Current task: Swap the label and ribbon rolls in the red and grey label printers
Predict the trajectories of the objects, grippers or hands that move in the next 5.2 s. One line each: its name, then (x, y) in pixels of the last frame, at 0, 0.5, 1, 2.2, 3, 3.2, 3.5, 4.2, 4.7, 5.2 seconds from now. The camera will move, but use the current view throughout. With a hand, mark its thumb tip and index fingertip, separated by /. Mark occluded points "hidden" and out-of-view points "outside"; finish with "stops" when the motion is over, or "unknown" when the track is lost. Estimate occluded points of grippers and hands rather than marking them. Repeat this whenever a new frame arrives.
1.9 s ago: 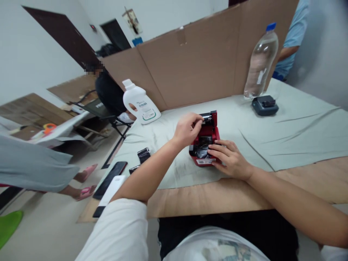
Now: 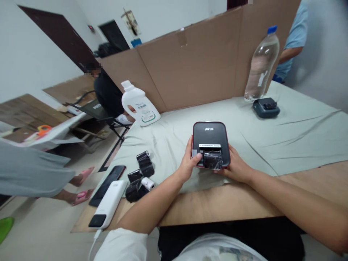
red label printer: (210, 146) (159, 121) hidden (152, 124) stops
grey label printer: (266, 108) (266, 108) (266, 108) (264, 106) (197, 146) (206, 152) (209, 152) (210, 152) (215, 160) (212, 162)
right hand: (213, 170)/(214, 143) (212, 176)/(208, 153) (211, 177)/(207, 156) (256, 115)/(268, 104) (205, 157)/(203, 146) (210, 153)/(215, 135) (211, 154)/(216, 137) (216, 152)/(215, 138) (219, 140)/(225, 149) (218, 147)/(219, 152)

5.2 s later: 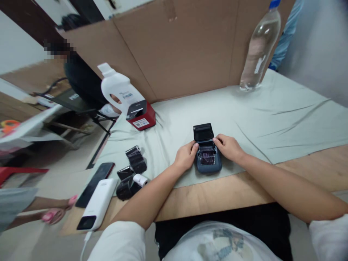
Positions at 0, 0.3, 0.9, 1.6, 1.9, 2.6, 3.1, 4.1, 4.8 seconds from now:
black ribbon roll: (207, 150) (207, 150) (209, 151) (150, 163) (148, 165) stops
black ribbon roll: (125, 173) (125, 173) (125, 173) (125, 173) (125, 173) (183, 174) (208, 148) hidden hidden
left hand: (200, 144)/(201, 146) (196, 142)/(195, 140) (210, 150)/(207, 147) (149, 166)/(153, 158) (129, 167)/(134, 159) (183, 184)/(191, 174) (209, 153)/(208, 148) (199, 145)/(199, 141) (208, 155)/(206, 141)
right hand: (213, 139)/(215, 144) (214, 138)/(215, 144) (215, 137)/(216, 143) (214, 138)/(215, 143) (214, 138)/(216, 143) (214, 137)/(214, 140) (216, 137)/(214, 138) (210, 142)/(209, 140) (208, 154)/(206, 142)

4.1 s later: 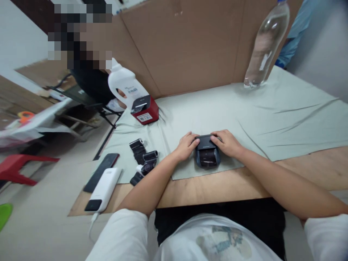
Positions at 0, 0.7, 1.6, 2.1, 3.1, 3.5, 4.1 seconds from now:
red label printer: (145, 110) (145, 110) (145, 110) (145, 110) (146, 110) (147, 110) (182, 120)
grey label printer: (207, 150) (209, 155) (234, 106) (257, 91) (260, 94) stops
left hand: (199, 140)/(200, 137) (207, 149)/(207, 137) (199, 137)/(194, 136) (198, 141)/(198, 142) unknown
right hand: (210, 137)/(210, 136) (207, 149)/(206, 138) (229, 115)/(243, 99) (250, 97)/(265, 86) (207, 140)/(206, 137) (207, 141)/(205, 137) (206, 141)/(207, 128)

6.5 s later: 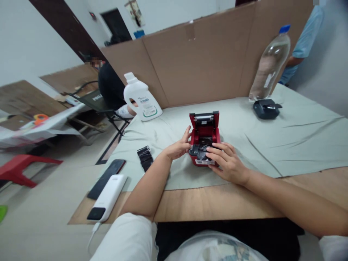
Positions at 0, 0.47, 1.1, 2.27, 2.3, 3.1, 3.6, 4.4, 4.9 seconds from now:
black ribbon roll: (204, 146) (204, 146) (206, 142) (132, 167) stops
black ribbon roll: (144, 154) (144, 154) (144, 154) (144, 154) (144, 154) (170, 145) (207, 141) (205, 151) (205, 151)
left hand: (192, 148)/(191, 124) (191, 144)/(196, 129) (207, 144)/(207, 141) (137, 153)/(139, 145) (139, 153)/(141, 145) (169, 146)/(174, 138) (204, 142)/(211, 133) (201, 120)/(199, 113) (196, 153)/(199, 140)
right hand: (211, 163)/(206, 156) (214, 166)/(211, 149) (223, 153)/(219, 137) (221, 153)/(216, 139) (221, 153)/(216, 139) (220, 153)/(215, 141) (215, 162)/(208, 159) (213, 161)/(205, 154) (213, 161)/(205, 153)

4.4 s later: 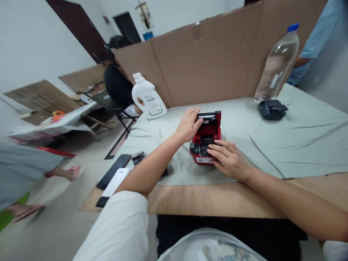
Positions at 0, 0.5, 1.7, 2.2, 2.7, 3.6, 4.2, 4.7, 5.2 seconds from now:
red label printer: (206, 144) (207, 143) (208, 143) (167, 123) (163, 122) (155, 122) stops
grey label printer: (272, 110) (272, 110) (272, 110) (272, 110) (272, 110) (272, 110) (266, 109) (204, 142) (208, 153)
left hand: (203, 119)/(201, 112) (197, 150)/(200, 138) (196, 145)/(199, 135) (156, 120)/(162, 120) unknown

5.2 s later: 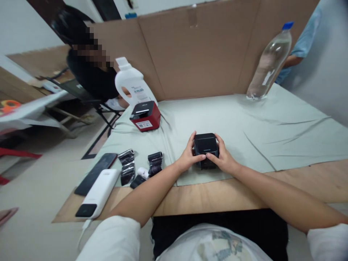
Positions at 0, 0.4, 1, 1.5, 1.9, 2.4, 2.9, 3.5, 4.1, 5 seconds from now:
black ribbon roll: (155, 158) (155, 158) (155, 158) (155, 158) (155, 158) (155, 158) (155, 158) (155, 158) (158, 157) (206, 150)
black ribbon roll: hidden hidden hidden (209, 148) (209, 148) (208, 149) (208, 149) (138, 151) stops
left hand: (205, 155)/(194, 130) (198, 149)/(197, 132) (199, 149)/(195, 133) (200, 150)/(200, 138) (194, 150)/(199, 140) (205, 147)/(205, 144) (206, 151)/(206, 146) (139, 152)/(140, 147) (160, 159)/(165, 153) (202, 141)/(203, 141)
right hand: (207, 153)/(214, 133) (209, 153)/(215, 134) (217, 147)/(214, 135) (220, 136)/(221, 144) (216, 141)/(219, 146) (217, 142)/(218, 146) (216, 142)/(218, 146) stops

